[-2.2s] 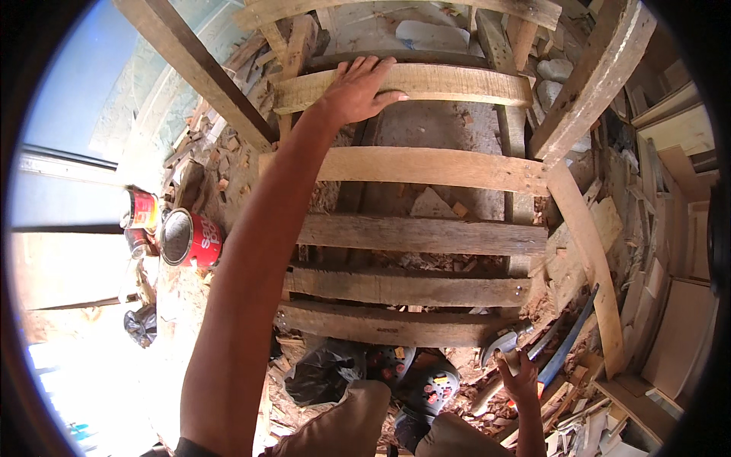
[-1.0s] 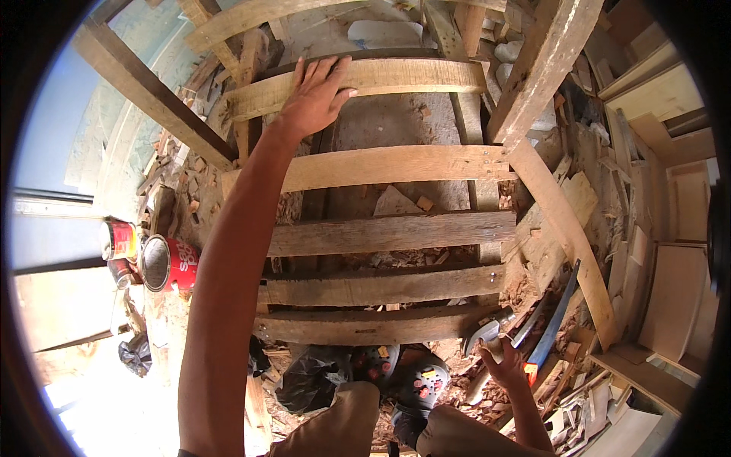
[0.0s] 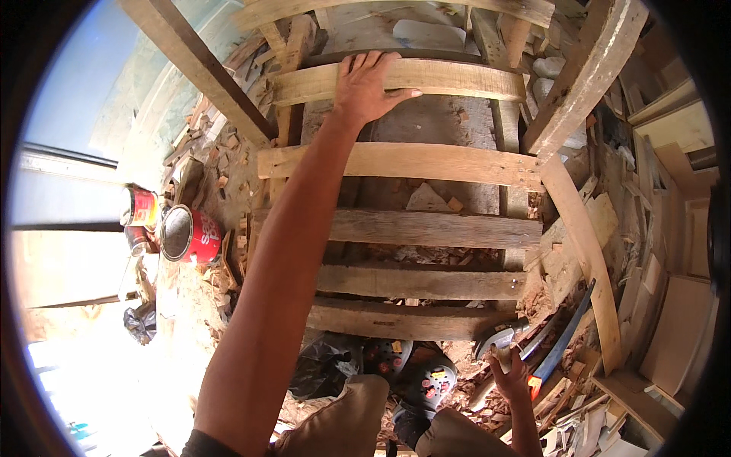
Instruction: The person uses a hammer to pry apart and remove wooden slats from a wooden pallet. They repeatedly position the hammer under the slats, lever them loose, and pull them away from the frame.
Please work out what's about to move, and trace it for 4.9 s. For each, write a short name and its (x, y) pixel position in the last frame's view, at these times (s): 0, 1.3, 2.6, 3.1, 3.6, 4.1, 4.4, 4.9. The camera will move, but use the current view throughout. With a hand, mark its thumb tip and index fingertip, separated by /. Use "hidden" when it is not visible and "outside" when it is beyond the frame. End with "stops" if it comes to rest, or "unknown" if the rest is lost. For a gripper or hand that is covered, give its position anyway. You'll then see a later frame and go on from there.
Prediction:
light wooden slat: (397, 77) (395, 78) (399, 81) (399, 79) (400, 80) (402, 87) (401, 92) (399, 93)
left hand: (418, 96)/(394, 53) (406, 95)/(390, 54) (415, 99)/(394, 55) (416, 96)/(392, 57) (418, 99)/(389, 59) (415, 106)/(392, 65) stops

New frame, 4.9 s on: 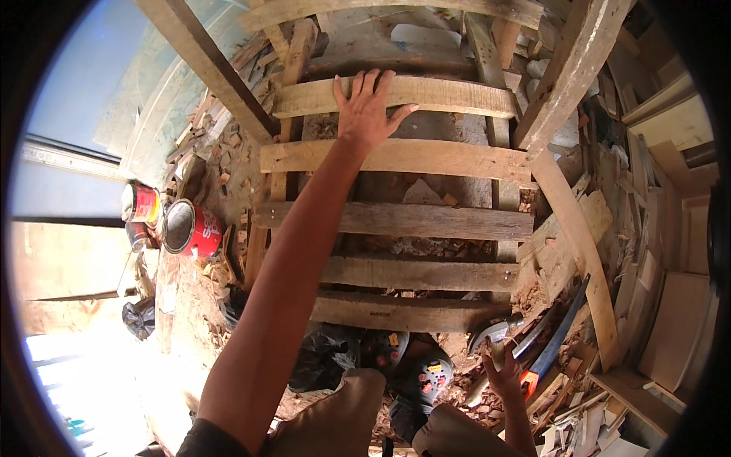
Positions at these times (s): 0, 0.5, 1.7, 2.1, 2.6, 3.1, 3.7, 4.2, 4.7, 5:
right hand: (482, 362)/(499, 347) (484, 362)/(493, 349) (481, 364)/(496, 351) (482, 363)/(503, 345) (483, 360)/(502, 345) (481, 364)/(497, 348) (509, 332)/(529, 316) (458, 104)/(478, 76) (443, 114)/(472, 78) (443, 112)/(473, 78)

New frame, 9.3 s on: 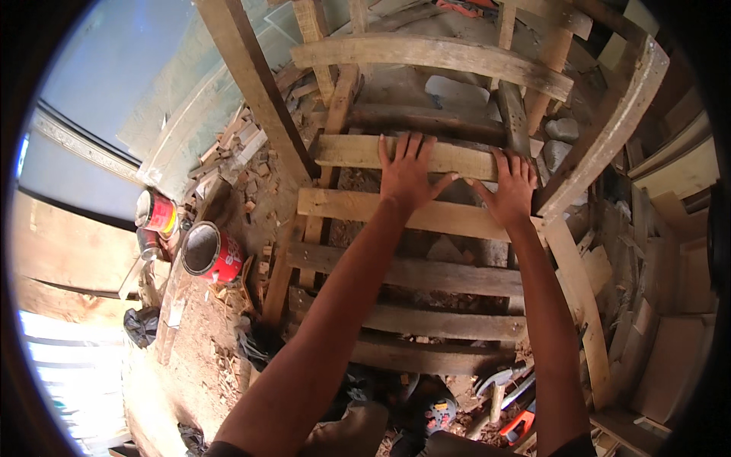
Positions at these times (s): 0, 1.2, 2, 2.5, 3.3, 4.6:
light wooden slat: (429, 155) (345, 398) hidden hidden outside (531, 413)
claw hammer with wooden handle: (498, 395) (498, 395) (498, 395) (498, 395) (489, 361) (538, 437)
left hand: (453, 178)/(430, 137) (292, 376)/(324, 291) outside outside outside (565, 422)/(588, 375)
right hand: (474, 182)/(494, 148) (471, 427)/(506, 381) unknown

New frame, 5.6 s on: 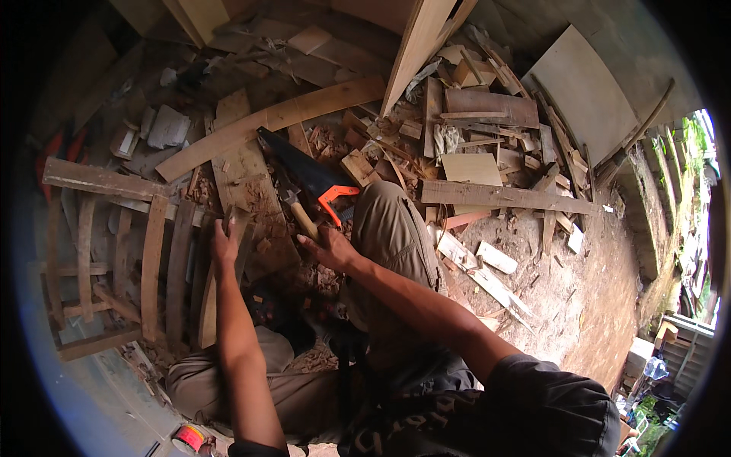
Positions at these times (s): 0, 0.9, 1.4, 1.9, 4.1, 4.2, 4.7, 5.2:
light wooden slat: (212, 283) (231, 284) (229, 293) (228, 283) (233, 295) (232, 293) (237, 296) (224, 292)
claw hammer with wooden handle: (303, 218) (307, 217) (298, 219) (298, 220) (284, 195) (285, 209) (293, 197) (349, 241)
left hand: (233, 219)/(225, 220) (254, 234)/(227, 229) (261, 238)/(234, 227) (255, 236)/(228, 229) (256, 238)/(241, 234) (255, 234)/(240, 233) (267, 236)/(244, 226) (241, 236)/(225, 226)
right hand: (301, 238)/(315, 239) (294, 236)/(308, 245) (287, 236)/(302, 244) (294, 237)/(306, 235) (269, 214)/(285, 222) (271, 216)/(285, 217) (285, 219)/(293, 216) (336, 257)/(354, 272)

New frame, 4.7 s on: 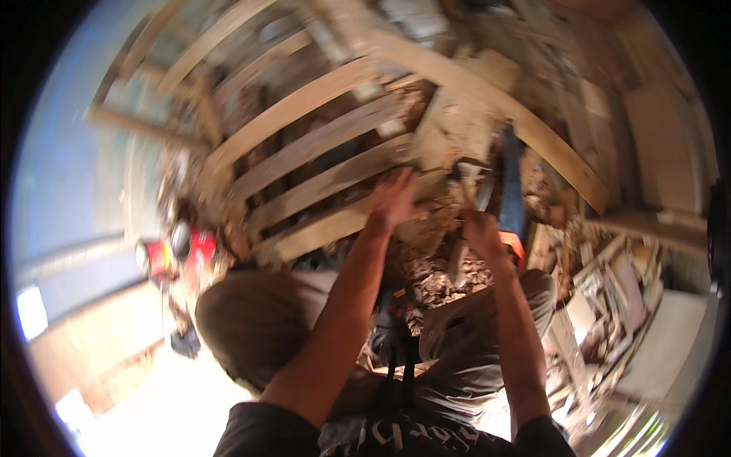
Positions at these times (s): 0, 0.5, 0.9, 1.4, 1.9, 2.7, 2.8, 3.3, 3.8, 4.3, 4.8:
light wooden slat: (343, 223) (343, 216) (259, 315) (284, 392) (296, 264) (283, 270) (285, 279) (317, 297) (332, 292) (288, 300) (230, 296)
claw hammer with wooden handle: (469, 197) (477, 300) (366, 389) (351, 445) (371, 456) (417, 320) (414, 317) (411, 314) (425, 299) hidden hidden
left hand: (425, 207)/(412, 175) (423, 200)/(411, 168) (229, 316)/(262, 257) (282, 417)/(288, 358) (239, 305)/(254, 282) (267, 307)/(336, 282) (264, 315)/(337, 284) (287, 321)/(363, 306) (308, 315)/(372, 299) (268, 319)/(322, 292) (258, 338)/(281, 276)
right hand: (459, 217)/(463, 218) (478, 304)/(473, 324) (383, 409)/(391, 412) outside/(393, 455) outside (415, 341)/(430, 334) (415, 337)/(429, 327) (413, 333)/(430, 319) (423, 315)/(441, 302) (443, 235)/(453, 216) (360, 353)/(371, 326)

